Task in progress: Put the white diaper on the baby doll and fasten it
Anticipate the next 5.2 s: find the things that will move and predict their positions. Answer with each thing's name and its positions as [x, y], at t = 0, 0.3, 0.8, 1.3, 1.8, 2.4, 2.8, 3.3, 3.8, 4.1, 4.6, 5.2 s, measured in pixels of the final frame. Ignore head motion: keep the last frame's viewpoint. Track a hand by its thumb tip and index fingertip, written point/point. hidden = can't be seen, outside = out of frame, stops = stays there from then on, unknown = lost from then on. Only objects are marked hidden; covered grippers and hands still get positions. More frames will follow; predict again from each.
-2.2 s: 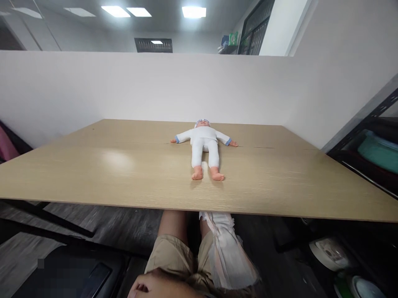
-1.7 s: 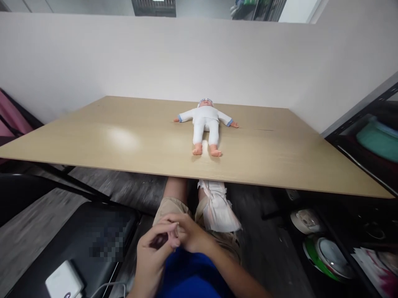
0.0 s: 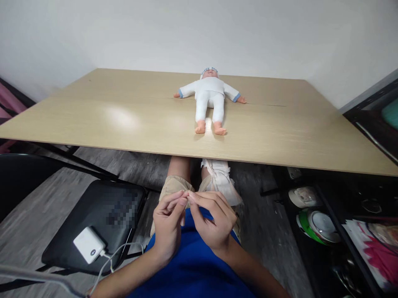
left hand: [185, 198]/[180, 193] [185, 191]/[182, 186] [182, 186]/[179, 182] [186, 186]/[188, 182] [186, 187]/[188, 188] [182, 181]/[183, 189] [174, 179]/[176, 182] [159, 172]/[157, 176] [154, 174]/[151, 178] [152, 175]/[151, 175] [156, 170]/[156, 174] [179, 164]/[180, 172]
right hand: [193, 198]/[187, 197] [195, 190]/[190, 190] [192, 181]/[190, 181] [190, 184]/[189, 185] [189, 189]/[187, 189] [192, 185]/[191, 186] [194, 183]/[193, 185] [194, 183]/[194, 186] [213, 173]/[214, 176] [220, 173]/[219, 175] [218, 177]/[216, 178] [219, 177]/[217, 179]

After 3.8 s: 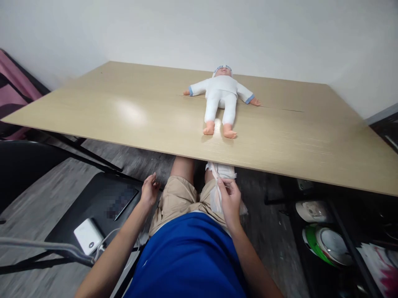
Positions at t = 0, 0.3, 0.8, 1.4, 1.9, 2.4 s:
left hand: [157, 172]/[153, 176] [155, 173]/[154, 173] [160, 169]/[159, 173] [183, 165]/[184, 173] [194, 171]/[189, 172] [195, 172]/[193, 174]

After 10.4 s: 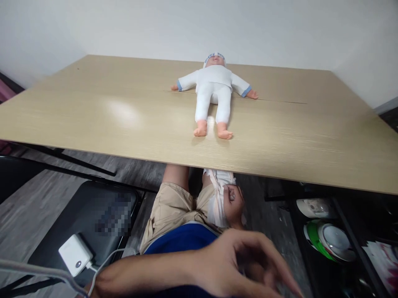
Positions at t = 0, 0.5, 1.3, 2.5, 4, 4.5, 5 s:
white diaper: [220, 196] [222, 204] [212, 196] [204, 156] [205, 116] [205, 108] [207, 96]
baby doll in white outfit: [214, 85] [214, 85] [214, 85] [214, 85] [205, 66] [204, 63] [211, 71]
left hand: outside/[280, 285] [220, 191]/[213, 192] [201, 194]/[196, 183] [186, 125]/[197, 108] [232, 65]/[236, 56] [233, 59]/[237, 56] [223, 100]/[228, 88]
right hand: [227, 187]/[225, 188] [225, 191]/[226, 189] [218, 190]/[215, 186] [197, 162]/[203, 139] [197, 106]/[200, 95] unknown

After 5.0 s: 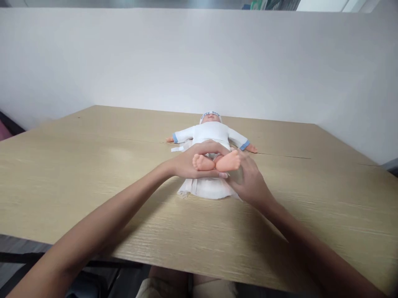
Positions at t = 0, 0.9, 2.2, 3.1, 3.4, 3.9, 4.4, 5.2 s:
white diaper: [208, 180] [208, 180] [208, 143] [212, 170] [215, 177] [215, 177] [214, 177] [214, 171]
baby doll in white outfit: [211, 142] [209, 148] [209, 145] [210, 168] stops
left hand: [227, 177]/[231, 161] [179, 187]/[197, 181] [202, 126]/[197, 130] [202, 140]/[203, 135] [236, 163]/[232, 159] [235, 174]/[231, 157] [235, 174]/[231, 155] [216, 158]/[219, 147]

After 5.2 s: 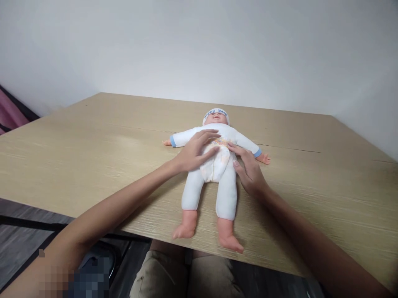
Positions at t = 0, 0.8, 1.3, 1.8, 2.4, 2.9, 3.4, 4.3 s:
white diaper: [216, 161] [205, 159] [209, 160] [209, 160] [206, 159] [213, 151] stops
left hand: [219, 149]/[223, 138] [184, 148]/[173, 153] [202, 131]/[204, 137] [201, 138]/[198, 141] [207, 184]/[209, 184] [209, 169]/[200, 162] [209, 169]/[199, 166] [205, 168]/[198, 162]
right hand: [234, 160]/[226, 147] [199, 147]/[201, 137] [204, 140]/[201, 130] [207, 139]/[203, 129] [208, 171]/[211, 164] [213, 170]/[218, 171] [214, 172]/[217, 173] [213, 171]/[221, 165]

